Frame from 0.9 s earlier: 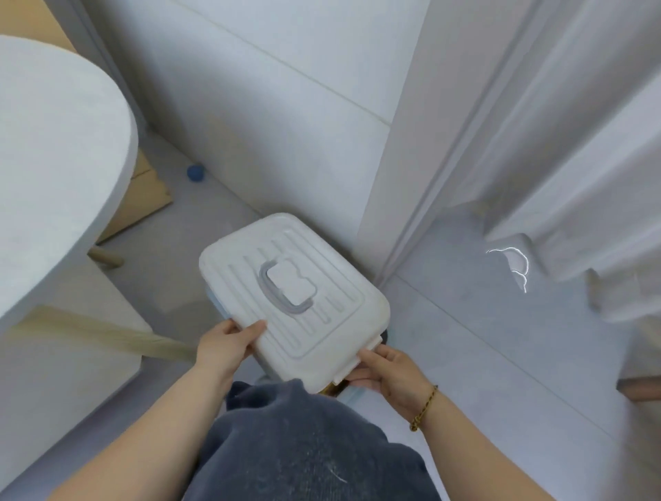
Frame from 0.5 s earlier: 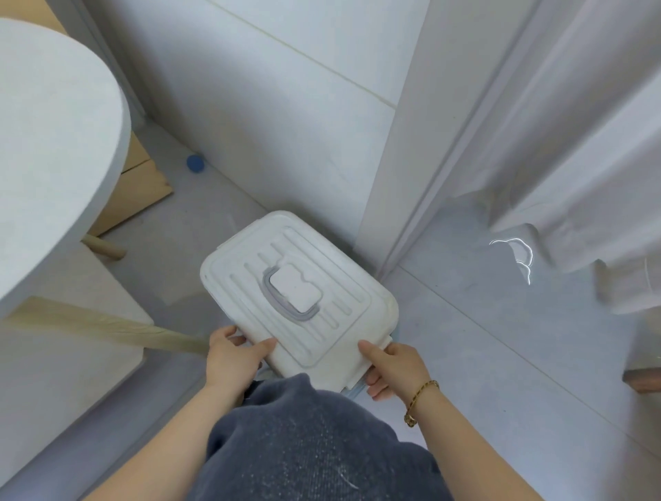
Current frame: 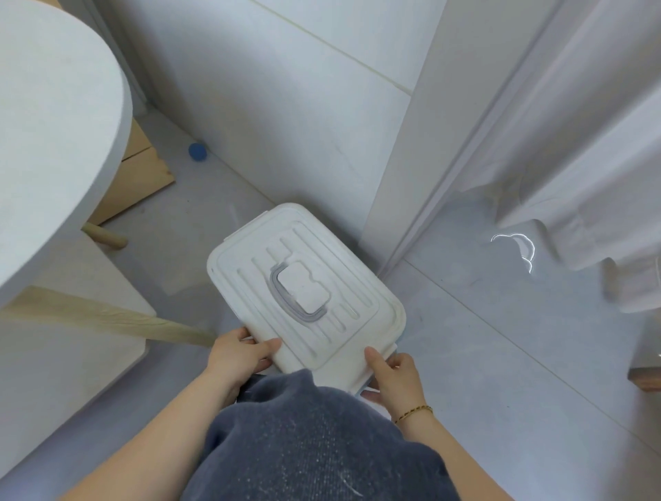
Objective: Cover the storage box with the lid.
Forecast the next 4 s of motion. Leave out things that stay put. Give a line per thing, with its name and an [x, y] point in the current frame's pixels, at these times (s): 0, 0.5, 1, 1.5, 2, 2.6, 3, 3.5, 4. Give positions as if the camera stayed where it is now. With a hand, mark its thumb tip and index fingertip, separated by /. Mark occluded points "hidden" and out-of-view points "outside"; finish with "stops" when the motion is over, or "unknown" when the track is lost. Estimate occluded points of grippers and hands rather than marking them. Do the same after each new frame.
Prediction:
left hand: [278, 345]/[272, 337] [284, 351]/[279, 348] [283, 348]/[237, 299] [291, 339]/[272, 285] [271, 307]/[266, 279] [247, 237]/[247, 239] [242, 231]/[236, 222] [254, 233]/[249, 224] [251, 230]/[249, 221]
right hand: [363, 348]/[373, 361] [363, 351]/[359, 356] [366, 355]/[368, 361] [371, 358]/[368, 363] [296, 285]/[303, 244] [298, 292]/[309, 279] stops

